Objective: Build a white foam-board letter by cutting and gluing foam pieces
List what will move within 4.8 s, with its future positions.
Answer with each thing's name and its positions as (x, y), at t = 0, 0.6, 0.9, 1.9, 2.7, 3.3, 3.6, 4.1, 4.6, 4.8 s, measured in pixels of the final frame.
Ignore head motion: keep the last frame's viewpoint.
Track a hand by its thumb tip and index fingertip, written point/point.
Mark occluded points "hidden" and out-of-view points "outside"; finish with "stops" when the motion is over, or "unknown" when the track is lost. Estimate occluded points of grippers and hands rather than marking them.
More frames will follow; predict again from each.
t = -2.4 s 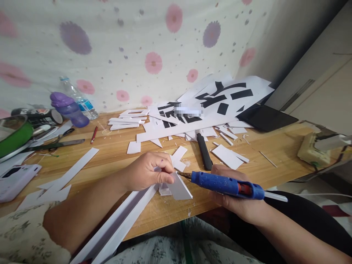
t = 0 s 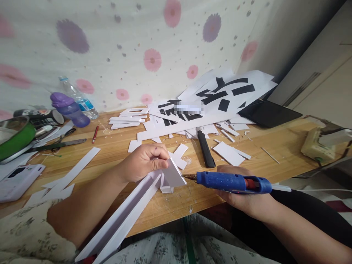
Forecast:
small white foam-board rectangle: (173, 174) (176, 181) (176, 179) (175, 175) (176, 189) (174, 187) (173, 183) (172, 178) (170, 175) (170, 173)
left hand: (173, 164)/(168, 168) (175, 172)/(170, 176) (175, 168)/(169, 173) (175, 165)/(168, 170) (177, 178)/(173, 181) (177, 177)/(172, 180) (173, 172)/(170, 175) (172, 167)/(169, 171) (171, 164)/(167, 168) (171, 163)/(167, 167)
right hand: (213, 185)/(226, 192) (211, 186)/(221, 192) (210, 186)/(215, 187) (213, 189)/(220, 193) (210, 187)/(222, 192) (211, 187)/(224, 192) (211, 189)/(225, 194) (211, 190)/(225, 195) (212, 191)/(229, 196) (214, 191)/(231, 198)

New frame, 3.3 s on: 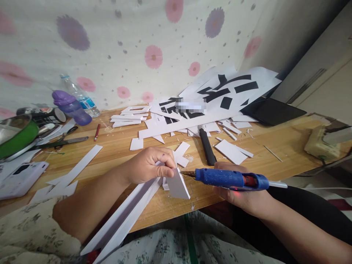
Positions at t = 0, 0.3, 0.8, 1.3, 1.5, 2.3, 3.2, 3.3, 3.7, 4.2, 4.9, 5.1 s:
blue hot glue gun: (230, 180) (233, 181) (233, 182) (235, 183) (237, 184) (236, 178) (239, 171) (239, 171) (239, 171) (240, 172) (239, 174) (239, 174)
small white foam-board rectangle: (177, 185) (176, 180) (174, 175) (173, 172) (172, 171) (174, 149) (175, 150) (175, 151) (177, 155) stops
left hand: (180, 174)/(175, 178) (176, 170)/(172, 173) (175, 165)/(172, 169) (174, 161)/(170, 166) (173, 160)/(170, 164) (171, 148)/(164, 149) (172, 146)/(165, 150) (173, 147)/(164, 152) stops
right hand: (213, 185)/(226, 189) (214, 187)/(227, 192) (214, 188)/(227, 193) (215, 188)/(231, 194) (217, 189)/(233, 195) (216, 181)/(219, 184) (216, 175)/(219, 176) (217, 173)/(219, 175) (217, 172)/(227, 177) (217, 171)/(231, 180) (219, 173)/(233, 183) (219, 174)/(232, 184)

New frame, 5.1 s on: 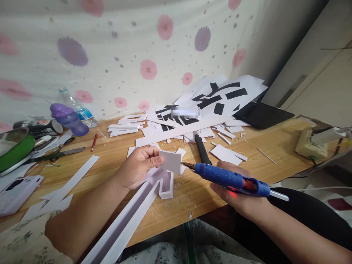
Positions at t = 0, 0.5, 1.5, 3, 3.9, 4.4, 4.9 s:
right hand: (212, 179)/(225, 189) (213, 178)/(226, 188) (211, 179)/(222, 185) (212, 182)/(223, 188) (211, 183)/(223, 191) (210, 182)/(215, 186) (211, 180)/(223, 188)

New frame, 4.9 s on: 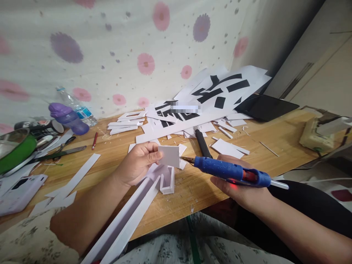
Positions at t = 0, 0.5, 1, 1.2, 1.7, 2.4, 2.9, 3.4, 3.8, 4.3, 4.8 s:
blue hot glue gun: (231, 172) (230, 174) (229, 177) (229, 178) (235, 186) (279, 147) (281, 149) stops
small white foam-board rectangle: (169, 156) (168, 155) (167, 153) (167, 153) (161, 152) (171, 153) (173, 157) (173, 155) (178, 151) (183, 153) (181, 144)
left hand: (166, 154)/(163, 156) (165, 152)/(161, 155) (163, 151)/(159, 154) (163, 152)/(159, 154) (163, 148)/(162, 147) (164, 151)/(163, 153) (165, 151)/(165, 154) (166, 154)/(167, 156) (168, 155)/(170, 154) (174, 166)/(182, 156) (174, 169)/(183, 148)
right hand: (212, 174)/(224, 182) (212, 176)/(229, 184) (212, 178)/(224, 187) (212, 179)/(222, 187) (235, 192)/(238, 187) (290, 154)/(284, 145) (234, 139)/(226, 134) (173, 157)/(168, 147) (181, 148)/(179, 149) (188, 150)/(182, 153) (187, 142)/(183, 145)

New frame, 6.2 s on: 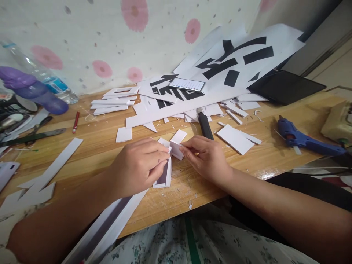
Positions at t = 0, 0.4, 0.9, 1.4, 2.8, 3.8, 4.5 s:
right hand: (181, 147)/(182, 154) (181, 149)/(182, 155) (179, 151)/(182, 157) (179, 152)/(181, 157) (180, 153)/(182, 160) (179, 152)/(176, 156) (179, 153)/(175, 156)

